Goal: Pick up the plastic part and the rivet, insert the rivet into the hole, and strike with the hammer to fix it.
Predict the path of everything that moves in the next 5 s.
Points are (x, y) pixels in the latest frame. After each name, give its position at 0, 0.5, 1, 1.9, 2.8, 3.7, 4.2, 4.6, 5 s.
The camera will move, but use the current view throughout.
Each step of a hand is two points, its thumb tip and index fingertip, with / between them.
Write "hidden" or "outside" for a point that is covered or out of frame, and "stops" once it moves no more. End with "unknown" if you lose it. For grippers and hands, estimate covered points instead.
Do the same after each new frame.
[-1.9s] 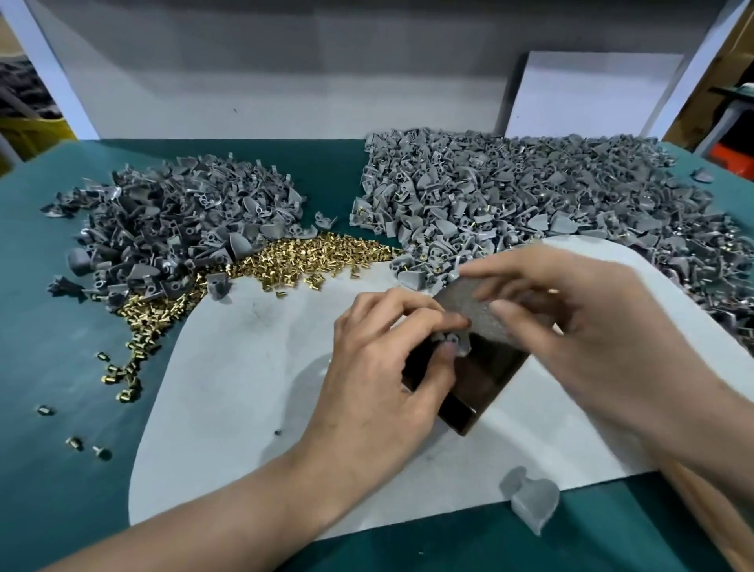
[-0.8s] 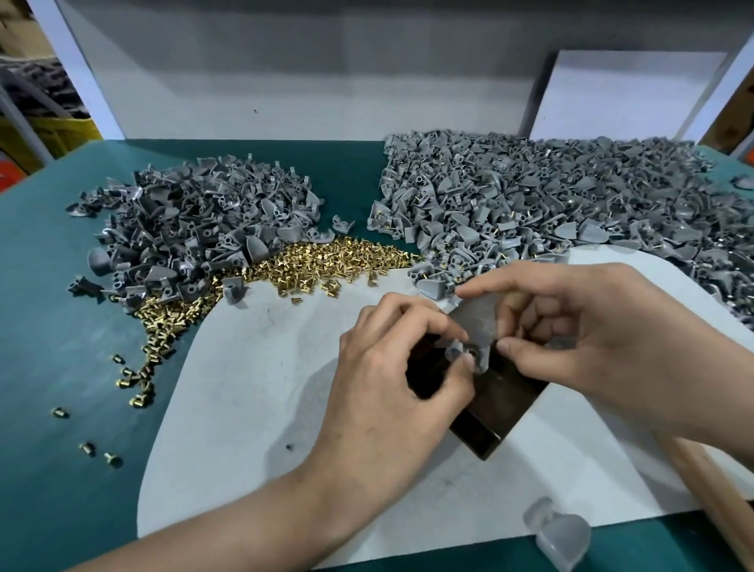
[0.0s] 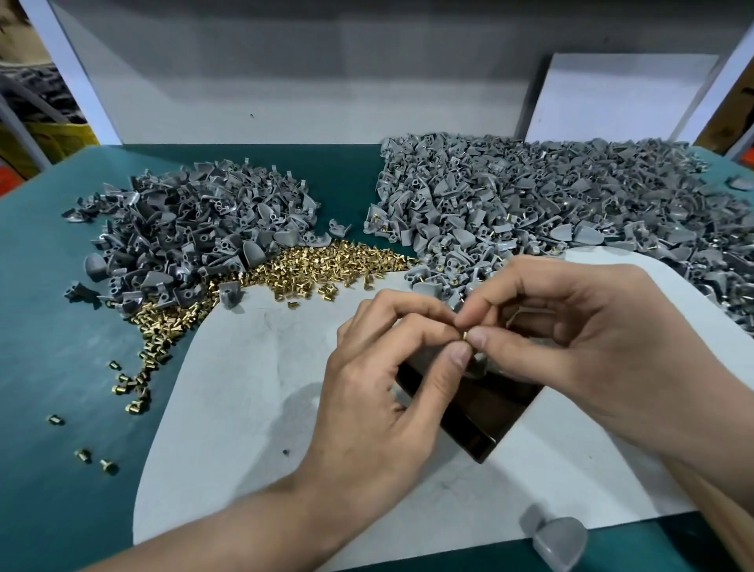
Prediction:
gray plastic part: (475, 364) (466, 360) (470, 363) (475, 370) (484, 380) stops
brass rivet: (465, 335) (483, 332) (471, 352) (474, 357) (480, 370) (480, 375) (480, 367) (481, 371) (481, 374)
left hand: (464, 334)/(467, 346) (459, 359)/(464, 312) (464, 358)/(466, 349) (470, 348)/(469, 353) (480, 357)/(478, 367) (481, 362)/(472, 372) stops
right hand: (463, 348)/(460, 331) (469, 326)/(482, 334) (467, 352)/(472, 358) (479, 364)/(472, 354) (489, 375)/(476, 365) (487, 386)/(477, 373) (489, 380)/(474, 364) (489, 382)/(476, 367) (487, 383)/(475, 371)

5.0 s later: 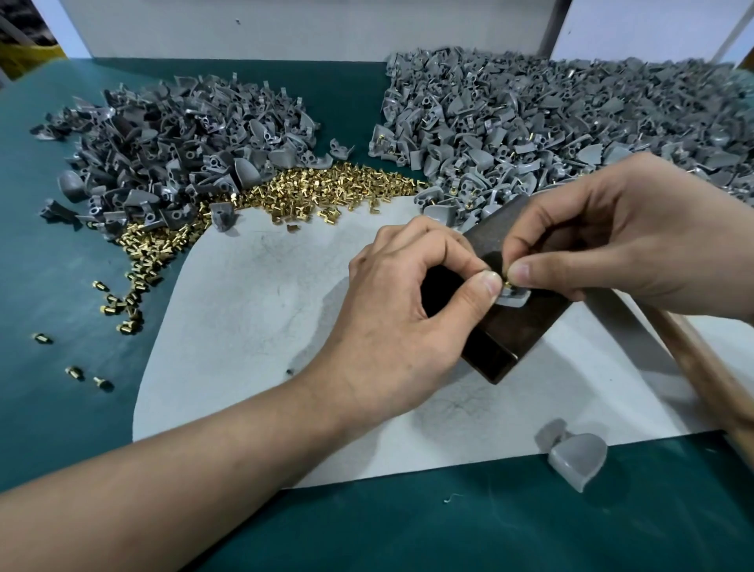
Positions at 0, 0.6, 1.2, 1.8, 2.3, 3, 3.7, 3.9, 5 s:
gray plastic part: (511, 296) (513, 295) (511, 300) (510, 301) (517, 298) (505, 279) stops
wooden-handled hammer: (697, 363) (697, 363) (697, 363) (697, 363) (697, 363) (707, 337) outside outside outside
left hand: (504, 274)/(495, 288) (506, 274)/(495, 288) (504, 277)/(492, 287) (506, 281)/(494, 290) (510, 280)/(502, 292) (507, 294)/(490, 290) (494, 286)/(493, 286) stops
right hand: (518, 290)/(500, 284) (522, 286)/(510, 286) (511, 291)/(498, 284) (494, 299)/(505, 297) (531, 282)/(512, 291) (642, 355)/(667, 361) outside (700, 395)/(632, 245) (705, 356)/(648, 194)

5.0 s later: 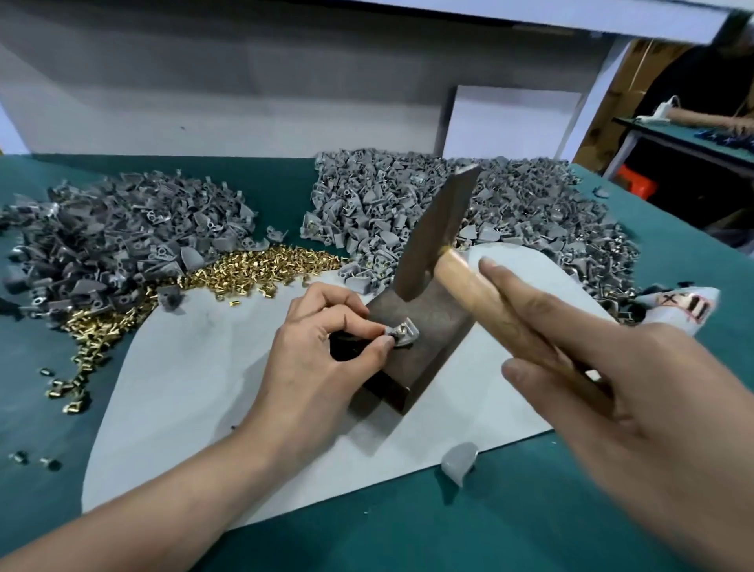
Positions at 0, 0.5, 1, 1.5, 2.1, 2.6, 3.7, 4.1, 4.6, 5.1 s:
gray plastic part: (403, 333) (404, 331) (400, 333) (396, 326) (397, 331) (450, 206) hidden hidden hidden hidden
wooden-handled hammer: (512, 323) (479, 320) (459, 345) (464, 297) (515, 305) (532, 318) (611, 215) stops
gray plastic part: hidden hidden hidden hidden hidden hidden hidden (231, 184) (349, 241) (398, 319)
brass rivet: hidden hidden hidden hidden hidden hidden hidden hidden (419, 225) (449, 286)
left hand: (394, 337)/(393, 336) (393, 338)/(390, 345) (394, 338)/(389, 345) (385, 329)/(382, 337) (387, 329)/(382, 335) (433, 206)/(438, 211) (203, 218)/(203, 197) (224, 189)/(240, 168) (347, 256)/(350, 233) (393, 294)/(406, 260)
right hand: (482, 368)/(437, 282) (495, 352)/(437, 264) (485, 368)/(452, 284) (509, 296)/(462, 281) (515, 294)/(494, 261) (479, 338)/(501, 281) (326, 243)/(307, 242) (305, 273)/(289, 271) (425, 237)/(415, 220) (439, 289)/(447, 254)

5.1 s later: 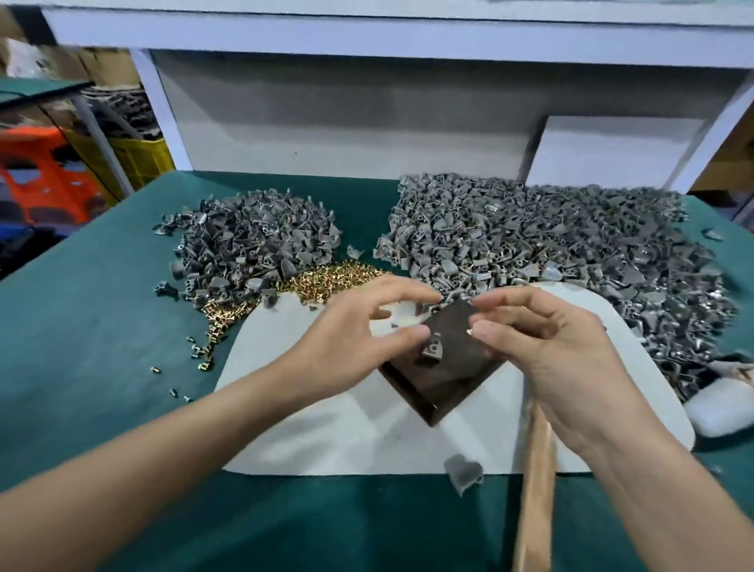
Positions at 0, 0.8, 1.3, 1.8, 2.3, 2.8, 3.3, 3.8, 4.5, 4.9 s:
brass rivet: (470, 331) (463, 303) (462, 339) (445, 355) stops
left hand: (429, 328)/(444, 301) (458, 307)/(463, 292) (417, 327)/(440, 299) (433, 358)/(438, 352) (429, 337)/(430, 330) (427, 335)/(434, 331) (439, 362)/(439, 327) stops
right hand: (462, 332)/(471, 307) (463, 308)/(460, 302) (463, 335)/(465, 342) (445, 347)/(445, 352) (439, 349)/(436, 353) (436, 349)/(433, 352) (439, 357)/(439, 359) (440, 351)/(441, 355) stops

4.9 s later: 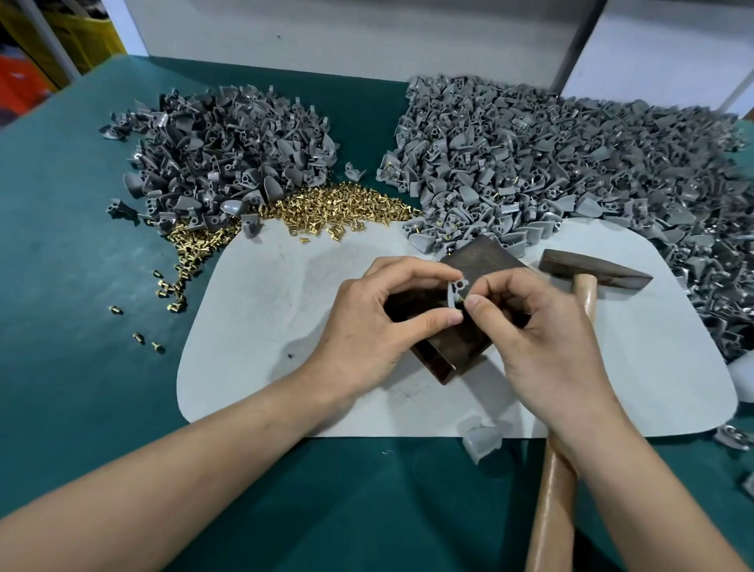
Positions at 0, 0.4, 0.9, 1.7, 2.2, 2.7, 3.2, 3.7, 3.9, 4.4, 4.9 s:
gray plastic part: (456, 294) (452, 293) (446, 288) (443, 283) (457, 298) (457, 296) stops
left hand: (462, 316)/(464, 272) (464, 314)/(459, 276) (459, 310)/(468, 272) (464, 306)/(458, 259) (467, 315)/(464, 275) (474, 318)/(463, 278) (465, 308)/(462, 279) (466, 310)/(468, 257) (463, 311)/(462, 258) (466, 306)/(467, 261) (467, 310)/(470, 265)

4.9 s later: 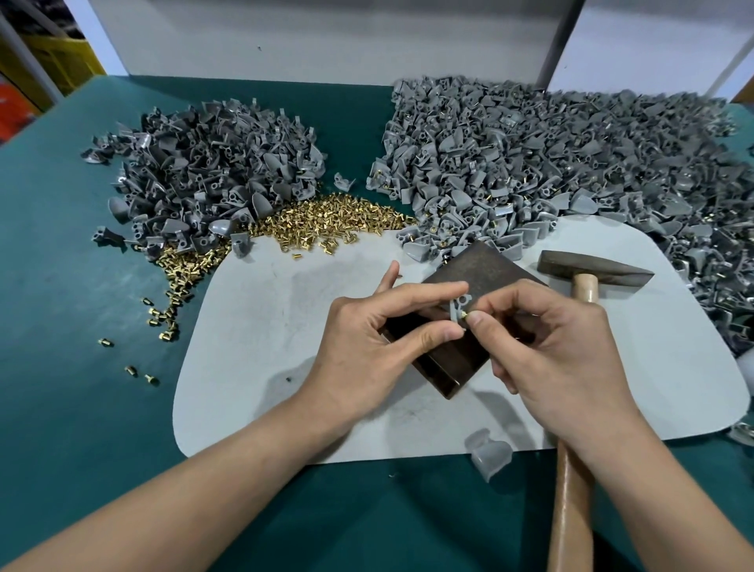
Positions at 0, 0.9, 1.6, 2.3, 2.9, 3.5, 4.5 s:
wooden-handled hammer: (586, 290) (586, 290) (586, 290) (586, 382) (693, 342) (655, 342) (565, 353)
gray plastic part: (459, 308) (457, 307) (457, 308) (456, 325) (462, 301) stops
brass rivet: (463, 316) (460, 314) (465, 313) (455, 321) (461, 297) (460, 298) hidden
left hand: (468, 324)/(468, 276) (466, 328)/(464, 281) (465, 324)/(463, 282) (465, 336)/(452, 318) (451, 304)/(452, 302) (448, 306)/(450, 308) (449, 306)/(457, 305)
right hand: (459, 314)/(466, 325) (460, 311)/(464, 325) (482, 299)/(470, 300) (536, 334)/(592, 343) (624, 335)/(618, 338) (583, 349)/(556, 246) (534, 367)/(518, 267)

